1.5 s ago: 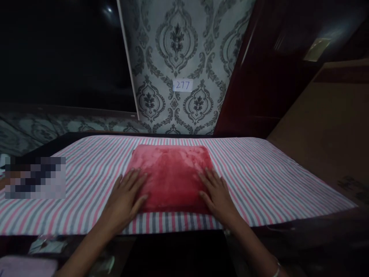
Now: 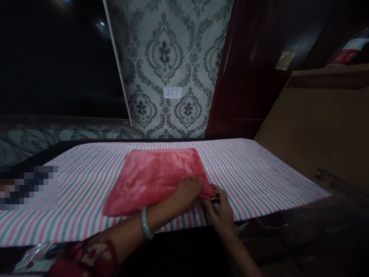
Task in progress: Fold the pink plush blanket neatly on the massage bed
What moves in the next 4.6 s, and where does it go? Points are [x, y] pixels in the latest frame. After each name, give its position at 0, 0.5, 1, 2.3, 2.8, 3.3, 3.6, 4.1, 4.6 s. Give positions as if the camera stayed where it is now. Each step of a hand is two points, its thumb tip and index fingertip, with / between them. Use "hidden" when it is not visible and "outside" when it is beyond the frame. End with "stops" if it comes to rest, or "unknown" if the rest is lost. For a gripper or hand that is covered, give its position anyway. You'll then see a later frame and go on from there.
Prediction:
pink plush blanket: [160, 180] [167, 155] [176, 138] [160, 177] [158, 179] [162, 182] stops
left hand: [196, 193]/[199, 187] [183, 124]/[181, 124] unknown
right hand: [208, 199]/[212, 185] [170, 202]/[188, 176] [188, 177]/[192, 159] [204, 197]/[202, 182] [200, 187]/[201, 173] [187, 152]/[189, 147] [180, 152]/[181, 153] [185, 152]/[185, 155] [192, 151]/[193, 150]

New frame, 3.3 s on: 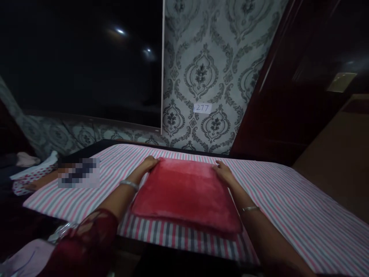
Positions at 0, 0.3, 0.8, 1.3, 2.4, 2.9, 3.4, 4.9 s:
right hand: [213, 166]/[215, 162] [205, 164]/[206, 166] [210, 166]/[209, 169] [218, 167]/[218, 166] [216, 166]/[218, 165] [219, 167]/[219, 164] [217, 167]/[215, 167] [215, 171]/[220, 165]

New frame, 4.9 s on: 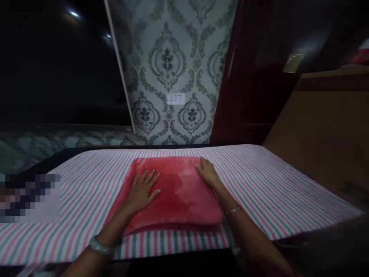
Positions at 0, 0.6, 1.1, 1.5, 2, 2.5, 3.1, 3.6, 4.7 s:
left hand: [160, 189]/[160, 174] [165, 187]/[162, 174] [161, 174]/[154, 165] [158, 173]/[152, 165] [153, 203]/[153, 184] [145, 204]/[149, 187] [116, 226]/[137, 206] [142, 234]/[151, 205] [166, 166]/[162, 159]
right hand: [196, 165]/[200, 158] [188, 170]/[190, 163] [190, 174]/[191, 166] [191, 174]/[190, 165] [186, 198]/[184, 181] [194, 204]/[190, 187] [216, 221]/[202, 207] [201, 225]/[194, 204] [172, 163]/[174, 160]

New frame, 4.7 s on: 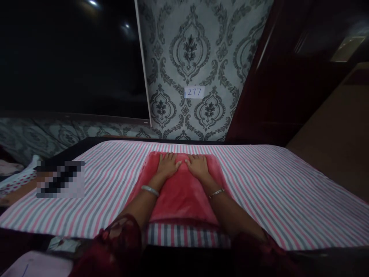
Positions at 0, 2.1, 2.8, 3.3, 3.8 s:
left hand: [181, 161]/[176, 153] [154, 158]/[155, 159] [148, 197]/[147, 186] [139, 200]/[142, 195] unknown
right hand: [187, 158]/[188, 154] [218, 180]/[215, 168] [201, 134]/[192, 128] unknown

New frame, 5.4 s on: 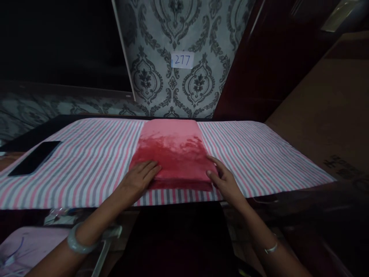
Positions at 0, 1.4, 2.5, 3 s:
left hand: [149, 177]/[162, 169] [165, 132]/[159, 126] [168, 152]/[165, 141] [147, 152]/[144, 143]

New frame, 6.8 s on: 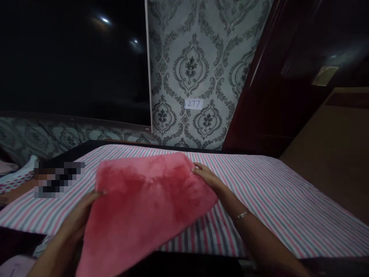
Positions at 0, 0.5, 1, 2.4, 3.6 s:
pink plush blanket: [147, 202] [173, 189] [172, 188] [173, 191] [173, 191]
right hand: [191, 169]/[189, 164] [209, 183]/[213, 179] [209, 190]/[213, 178] [188, 165]/[188, 164] [186, 206]/[185, 187]

